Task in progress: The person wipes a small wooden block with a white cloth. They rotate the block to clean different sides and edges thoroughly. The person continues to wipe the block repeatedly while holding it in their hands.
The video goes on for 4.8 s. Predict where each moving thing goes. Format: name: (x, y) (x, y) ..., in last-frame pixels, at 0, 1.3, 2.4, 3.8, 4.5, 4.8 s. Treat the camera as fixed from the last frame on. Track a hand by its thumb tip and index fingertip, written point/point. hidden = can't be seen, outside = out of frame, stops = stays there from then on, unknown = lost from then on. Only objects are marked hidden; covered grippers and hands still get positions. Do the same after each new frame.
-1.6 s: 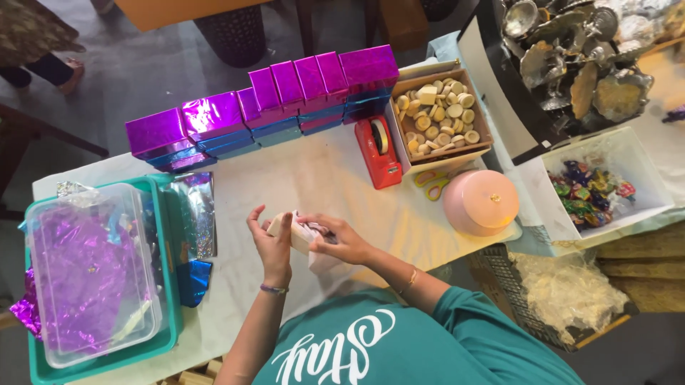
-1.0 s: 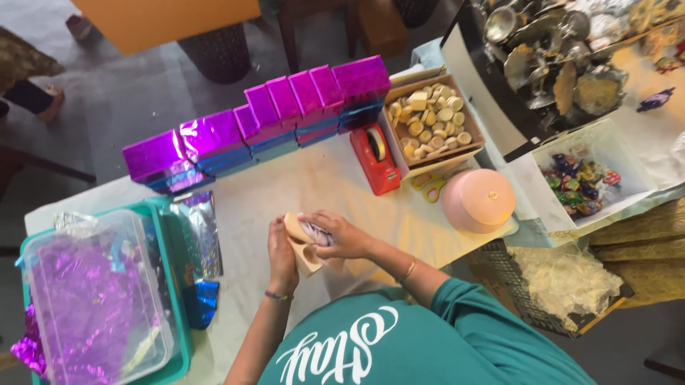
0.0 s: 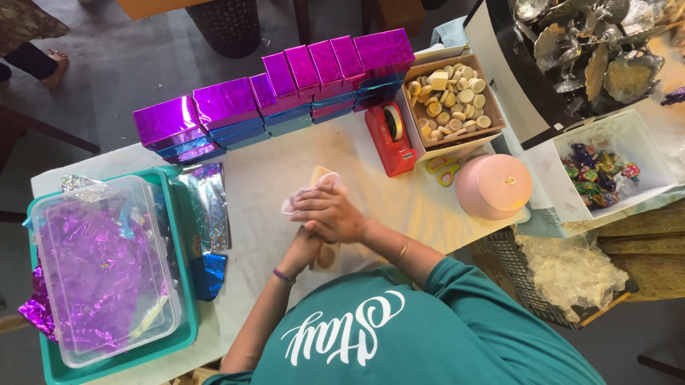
small wooden block with swivel lid: (324, 248) (327, 256) (325, 223) (331, 224) (313, 242) (305, 250)
white cloth: (316, 187) (339, 182) hidden (333, 179) (315, 189) (308, 181)
left hand: (328, 231)/(329, 221) (333, 228)/(328, 228) (331, 226)/(328, 224) (330, 216)/(330, 210) (311, 210)/(329, 212) (306, 210)/(327, 237)
right hand: (306, 225)/(294, 216) (308, 207)/(302, 200) (321, 184)/(328, 189) (340, 178)/(325, 164) (327, 211)/(317, 188) (328, 210)/(305, 193)

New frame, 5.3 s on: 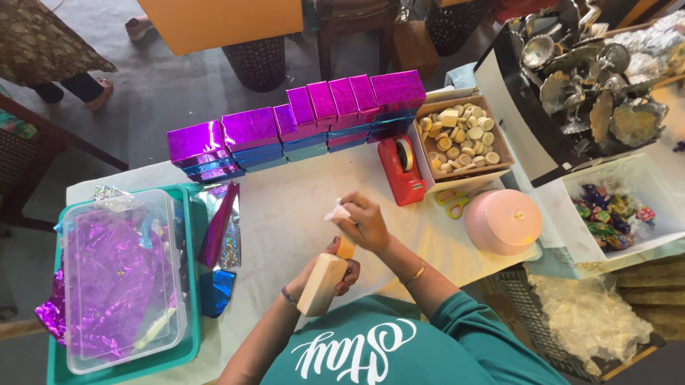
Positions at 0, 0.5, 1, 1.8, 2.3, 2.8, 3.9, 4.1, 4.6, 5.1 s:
small wooden block with swivel lid: (325, 276) (319, 258) (311, 260) (308, 260) (320, 267) (315, 266) (323, 273) (334, 258) (298, 229) (316, 226)
white cloth: (338, 212) (356, 191) (321, 222) (320, 205) (337, 186) (325, 190) (334, 204) (341, 188) (314, 216) (329, 255)
left hand: (335, 237)/(342, 279) (315, 223)/(339, 220) (309, 222)/(327, 227) (303, 219)/(325, 235) (321, 230)/(346, 241) (314, 227)/(334, 235) (326, 235)/(351, 259) (333, 235)/(332, 222) (286, 215)/(295, 194) (322, 225)/(310, 213)
right hand: (335, 220)/(339, 216) (367, 198)/(353, 189) (331, 238)/(324, 220) (326, 234)/(315, 211) (341, 178)/(340, 185) (329, 224)/(322, 195) (333, 202)/(331, 200) (355, 169)/(343, 178) (327, 224)/(325, 217) (323, 243)/(314, 240)

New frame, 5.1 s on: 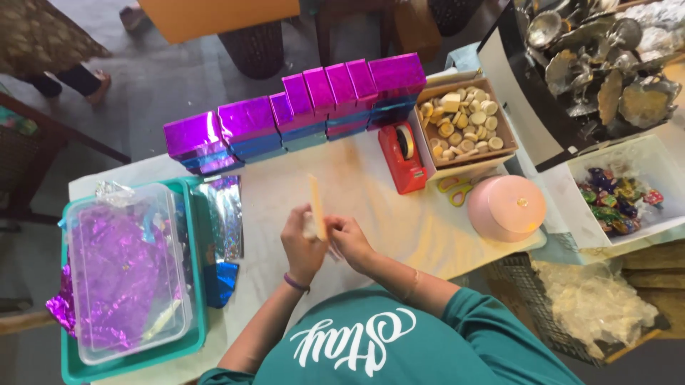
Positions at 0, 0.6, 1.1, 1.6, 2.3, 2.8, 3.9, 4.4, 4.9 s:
small wooden block with swivel lid: (317, 218) (313, 212) (308, 215) (299, 227) (324, 226) (334, 220) (318, 233) (305, 212) (305, 207)
white cloth: (332, 246) (331, 249) (332, 236) (323, 230) (336, 219) (349, 220) (343, 249) (335, 235) (330, 237)
left hand: (324, 217)/(310, 205) (320, 214)/(309, 215) (324, 206)/(315, 211) (306, 208)/(303, 212) (322, 219)/(329, 217) (345, 211)/(337, 209) (330, 227)/(323, 221) (316, 212)/(314, 205) (312, 207)/(316, 201)
right hand: (325, 234)/(316, 231) (318, 234)/(310, 224) (337, 242)/(326, 235) (332, 246)/(322, 244) (342, 240)/(334, 235) (350, 228)/(342, 222) unknown

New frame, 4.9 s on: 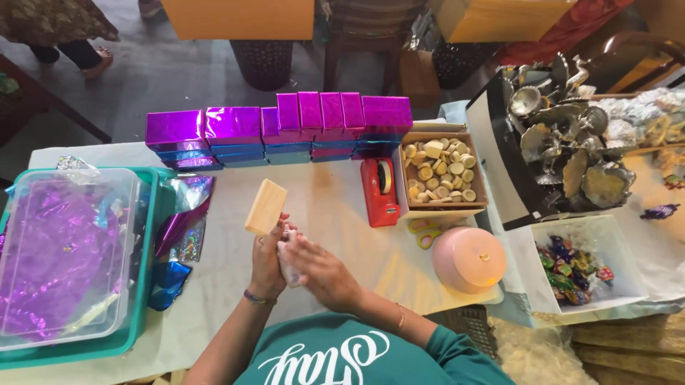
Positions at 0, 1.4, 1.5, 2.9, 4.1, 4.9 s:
small wooden block with swivel lid: (272, 222) (277, 245) (273, 234) (293, 240) (285, 261) (280, 262)
white cloth: (288, 257) (292, 267) (294, 266) (311, 255) (300, 241) (294, 256)
left hand: (278, 224)/(285, 218) (269, 223)/(275, 226) (284, 225)/(281, 229) (307, 233)/(296, 230) (276, 234)/(279, 230) (271, 226)/(276, 226)
right hand: (299, 279)/(288, 253) (300, 275)/(291, 269) (300, 270)/(295, 263) (304, 253)/(300, 248) (299, 254)/(293, 238) (306, 265)/(299, 246)

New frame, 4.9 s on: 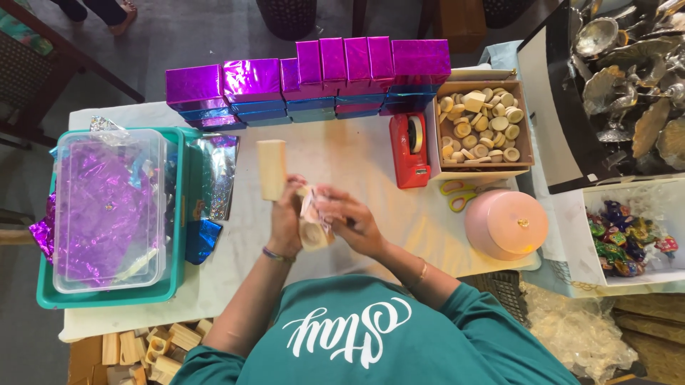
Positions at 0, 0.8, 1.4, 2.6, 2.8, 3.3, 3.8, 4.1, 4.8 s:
small wooden block with swivel lid: (304, 216) (300, 209) (300, 207) (309, 198) (325, 202) (315, 186) (326, 180) stops
white cloth: (317, 210) (321, 222) (332, 229) (348, 188) (357, 175) (340, 175) (324, 196) (323, 197) (331, 196)
left hand: (293, 180)/(298, 179) (290, 181)/(292, 177) (283, 178)/(292, 169) (291, 187)/(297, 174) (338, 205)/(324, 190) (305, 183)/(318, 180) (305, 185)/(322, 178) (306, 188)/(336, 183) (313, 187)/(333, 181)
right hand: (330, 219)/(322, 200) (331, 225)/(319, 200) (335, 223)/(320, 200) (343, 194)/(346, 170) (365, 163)/(353, 180) (344, 190)/(337, 175) (334, 208)/(325, 190) (332, 216)/(323, 201) (341, 206)/(335, 189)

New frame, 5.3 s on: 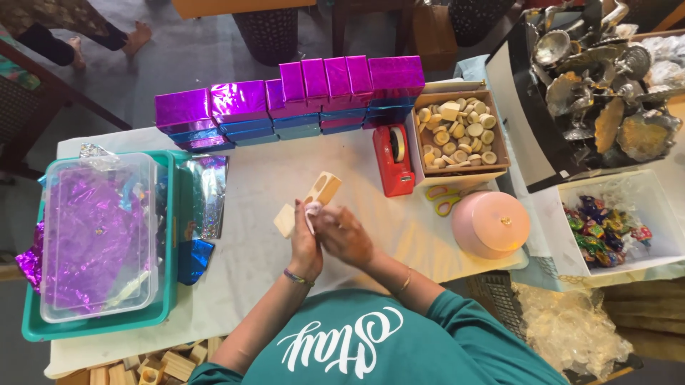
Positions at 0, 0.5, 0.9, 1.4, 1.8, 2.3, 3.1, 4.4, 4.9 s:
small wooden block with swivel lid: (316, 196) (317, 189) (315, 194) (307, 201) (306, 200) (308, 195) (305, 223) (300, 210) (283, 202)
white cloth: (312, 215) (315, 202) (316, 197) (333, 181) (333, 179) (334, 198) (312, 204) (330, 228) (318, 224)
left hand: (296, 203)/(313, 197) (300, 201)/(313, 198) (296, 201)/(311, 198) (288, 199)/(311, 198) (287, 200)/(309, 202) (296, 202)/(298, 180) (302, 222)/(291, 183) (312, 211)/(315, 209) (297, 201)/(299, 190)
right hand: (323, 223)/(315, 212) (322, 212)/(317, 200) (333, 208)/(317, 198) (334, 199)/(321, 183) (339, 190)/(333, 175) (352, 198)/(331, 179) (327, 228)/(322, 210) (336, 226)/(327, 209) (324, 220)/(316, 209)

